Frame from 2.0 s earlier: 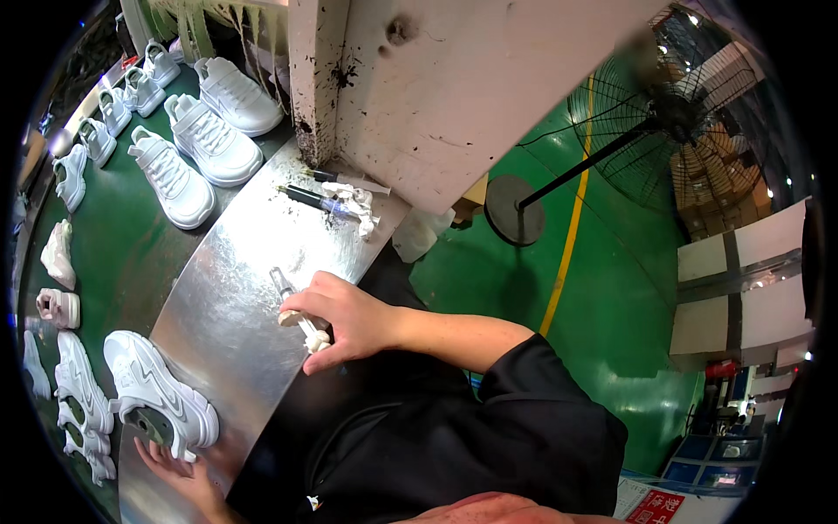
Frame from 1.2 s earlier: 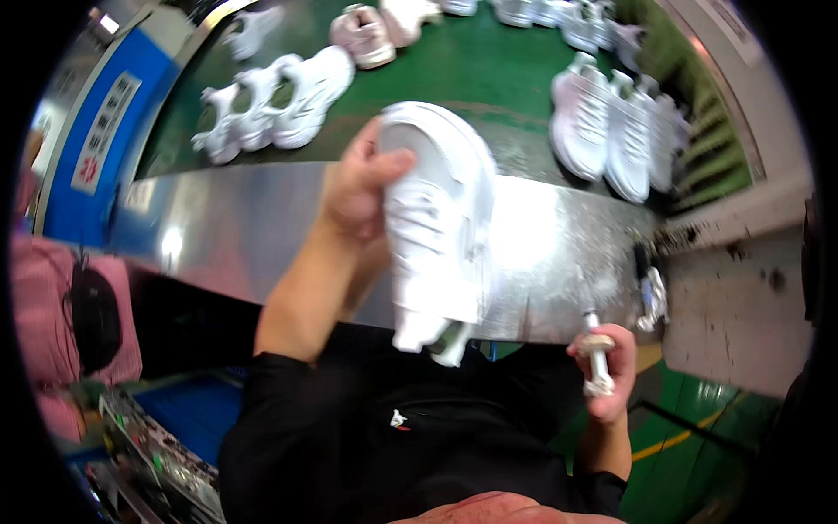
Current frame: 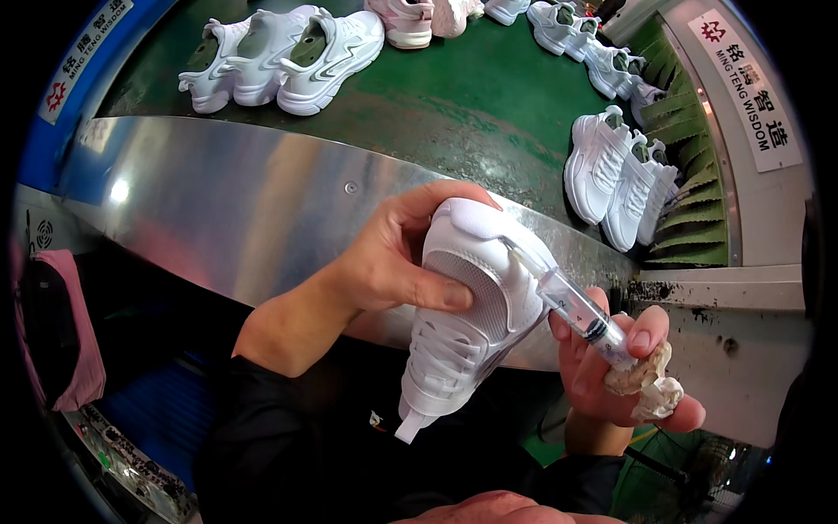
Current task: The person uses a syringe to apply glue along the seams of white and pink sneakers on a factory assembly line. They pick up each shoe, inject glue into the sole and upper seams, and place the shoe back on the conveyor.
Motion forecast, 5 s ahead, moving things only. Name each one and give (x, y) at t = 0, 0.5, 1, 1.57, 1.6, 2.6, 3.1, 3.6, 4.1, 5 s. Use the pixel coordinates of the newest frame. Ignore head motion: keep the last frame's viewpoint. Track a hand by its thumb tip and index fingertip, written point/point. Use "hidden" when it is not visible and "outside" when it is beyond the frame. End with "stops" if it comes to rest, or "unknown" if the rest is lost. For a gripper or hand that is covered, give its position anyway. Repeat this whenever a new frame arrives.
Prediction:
clear glue syringe with padded plunger: (593, 327) (591, 328) (592, 327) (575, 332) (573, 330) (528, 368) (518, 378) (508, 371) (485, 356) (484, 375)
white sneaker on green last: (471, 312) (470, 310) (467, 303) (452, 282) (448, 280) (422, 267) (416, 271) (386, 269) (358, 279) (394, 310)
left hand: (460, 319)/(492, 205) (458, 314)/(488, 201) (455, 300)/(481, 188) (429, 241)/(446, 155) (426, 236)/(443, 154) (386, 153)/(423, 152) (392, 136)/(437, 143) (329, 170)/(357, 173) (254, 291)/(261, 250) (362, 416)/(377, 357)
right hand: (708, 420)/(647, 344) (706, 427)/(638, 354) (688, 440)/(638, 356) (650, 431)/(611, 352) (647, 429)/(608, 350) (601, 441)/(550, 381) (581, 451)/(537, 393) (548, 457)/(520, 390) (496, 455)/(493, 377) (498, 471)/(495, 398)

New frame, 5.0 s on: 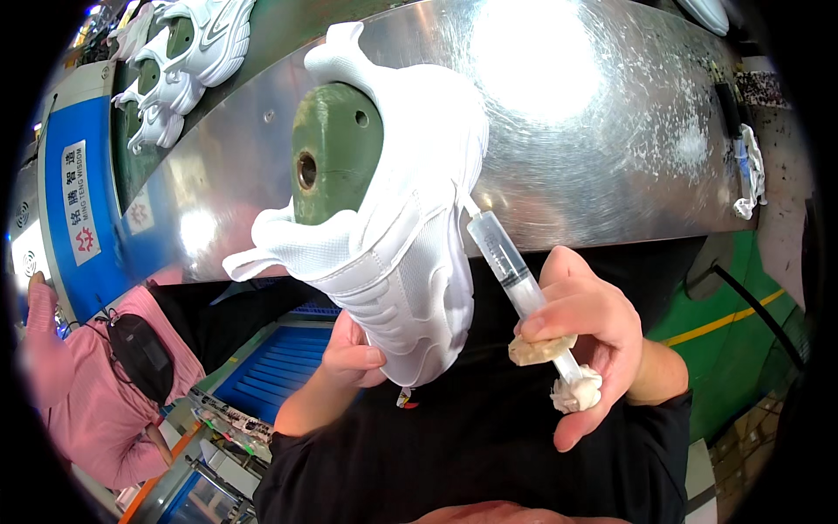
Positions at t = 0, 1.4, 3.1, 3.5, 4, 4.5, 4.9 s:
clear glue syringe with padded plunger: (517, 282) (646, 431) (661, 232) (721, 208) (715, 209) (706, 237) (719, 251)
white sneaker on green last: (386, 210) (460, 213) outside outside stops
white sneaker on green last: (212, 37) (212, 37) (212, 37) (212, 37) outside (312, 115) (348, 108)
left hand: (382, 358)/(409, 269) (532, 314)/(576, 267) (453, 106)/(460, 61) (215, 70)/(199, 71) (251, 4)/outside (335, 229)/(247, 157) (291, 25)/(294, 39)
right hand: (547, 446)/(528, 329) outside/(624, 488) (651, 343)/(661, 245) (715, 247)/(719, 239) (711, 261)/(714, 248) (709, 280)/(697, 243) (705, 372)/(721, 248)

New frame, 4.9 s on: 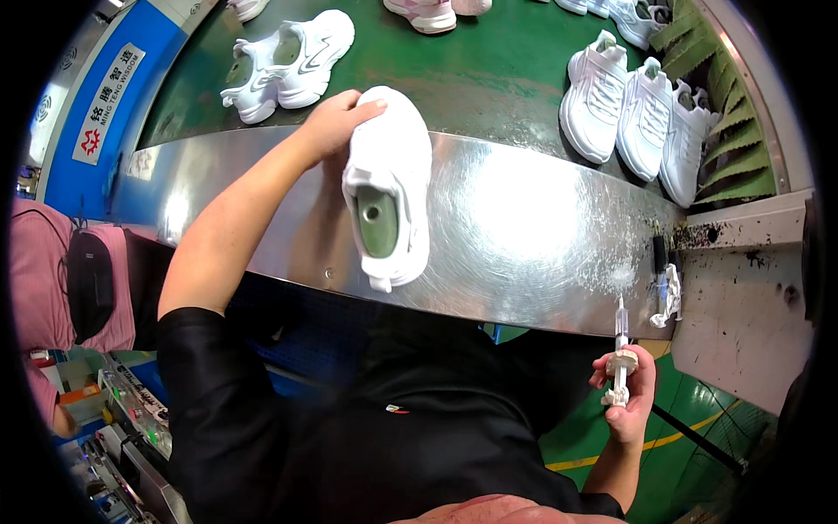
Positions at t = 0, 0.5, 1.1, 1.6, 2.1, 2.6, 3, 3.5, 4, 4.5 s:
clear glue syringe with padded plunger: (621, 341) (607, 307) (548, 257) (529, 255) (549, 272) (532, 274) (523, 290) (513, 310) (511, 313) (521, 311)
white sneaker on green last: (389, 187) (418, 220) (391, 243) (389, 239) (399, 223) (401, 216) (405, 217) (405, 220) (408, 221) (403, 214)
left hand: (381, 106)/(372, 114) (411, 171)/(425, 115) (391, 249)/(413, 147) (392, 248)/(410, 146) (387, 209)/(393, 118) (378, 175)/(395, 117) (368, 165)/(393, 123) (359, 148)/(392, 126) (361, 141)/(395, 124) (357, 150)/(391, 125)
right hand: (608, 418)/(625, 343) (679, 465)/(643, 335) (743, 380)/(588, 267) (682, 425)/(574, 273) (669, 428)/(581, 295) (631, 410)/(565, 301) (606, 421)/(552, 317) (581, 438)/(527, 331) (581, 446)/(529, 330) (584, 447)/(536, 330)

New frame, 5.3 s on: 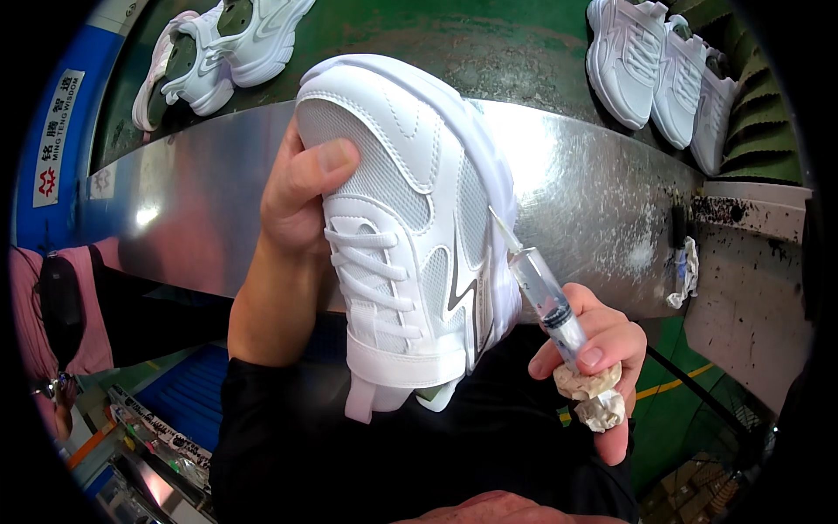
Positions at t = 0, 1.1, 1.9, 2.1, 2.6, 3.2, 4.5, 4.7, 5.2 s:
clear glue syringe with padded plunger: (555, 316) (543, 363) (530, 361) (521, 356) (491, 342) (487, 355) (594, 445) (586, 441) (557, 430)
white sneaker on green last: (409, 229) (407, 238) (369, 246) (353, 249) (346, 276) (377, 284) (465, 285) (475, 285) (478, 268)
left hand: (332, 154)/(372, 96) (318, 114)/(379, 96) (272, 130)/(324, 119) (238, 185)/(280, 165) (269, 345)/(272, 293) (370, 407)/(385, 329) (518, 363)/(547, 329) (532, 353)/(559, 319) (544, 352)/(567, 326)
right hand: (609, 469)/(577, 361) (601, 474)/(559, 397) (582, 458)/(547, 387) (559, 458)/(531, 382) (510, 455)/(498, 374) (510, 480)/(495, 392) outside/(583, 485) outside/(564, 474) (518, 467)/(532, 450)

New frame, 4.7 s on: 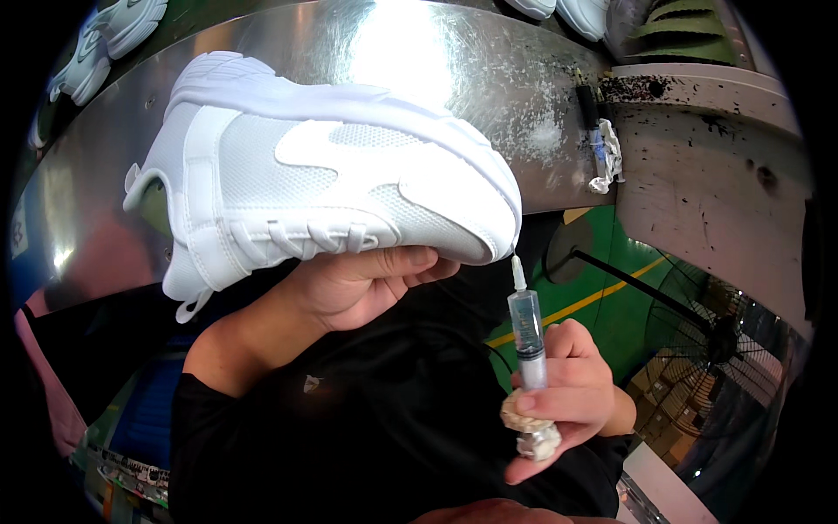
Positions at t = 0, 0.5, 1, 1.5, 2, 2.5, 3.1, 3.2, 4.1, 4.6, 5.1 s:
clear glue syringe with padded plunger: (530, 354) (488, 347) (492, 339) (514, 201) (516, 211) (390, 180) (361, 175) (361, 178) (358, 242) (543, 152) (540, 132)
white sneaker on green last: (327, 183) (323, 158) (325, 138) (226, 205) (215, 196) (221, 204) (222, 208) (222, 209) (226, 202) (230, 202) outside
left hand: (421, 252)/(448, 205) (431, 244)/(459, 211) (436, 236)/(461, 199) (203, 346)/(224, 278) (192, 348)/(215, 274) (189, 326)/(214, 270) (186, 317)/(218, 267) (187, 316)/(218, 266) (188, 311)/(216, 272) (200, 326)/(222, 274) outside
right hand: (510, 472)/(513, 402) (456, 402)/(463, 379) (458, 396)/(473, 370) (483, 314)/(510, 220) (518, 350)/(528, 224) (587, 316)/(429, 186) (555, 323)/(394, 178) (557, 326)/(399, 180) (468, 436)/(369, 281) (564, 280)/(559, 157) (489, 204)/(532, 141)

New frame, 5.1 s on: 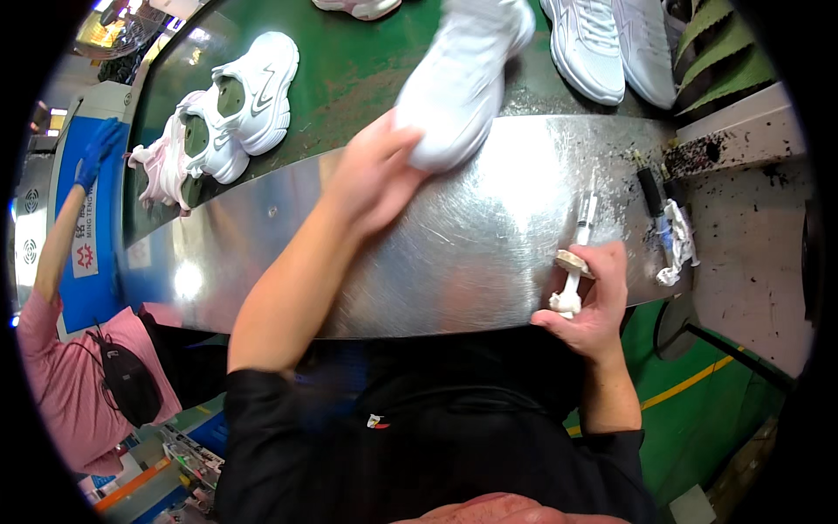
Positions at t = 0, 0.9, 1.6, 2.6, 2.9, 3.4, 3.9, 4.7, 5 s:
clear glue syringe with padded plunger: (581, 238) (577, 242) (587, 273) (604, 289) (594, 316) (468, 310) (323, 315) (381, 301) (412, 289)
white sneaker on green last: (461, 79) (510, 20) stops
white sneaker on green last: (258, 92) (279, 85) (362, 197) (361, 198) (349, 211) (324, 259) (351, 288) (335, 275) (317, 265)
left hand: (419, 133)/(436, 112) (291, 98)/(247, 78) (213, 191)/(178, 159) (311, 118)/(322, 133) (325, 104)/(338, 101) (264, 233)/(269, 152) (264, 304)/(271, 191) (250, 268)/(277, 164) (256, 239)/(265, 154)
right hand: (530, 316)/(575, 250) (535, 316)/(574, 247) (557, 347)/(593, 274) (576, 360)/(614, 285) (569, 399)/(603, 314) outside/(484, 364) unknown

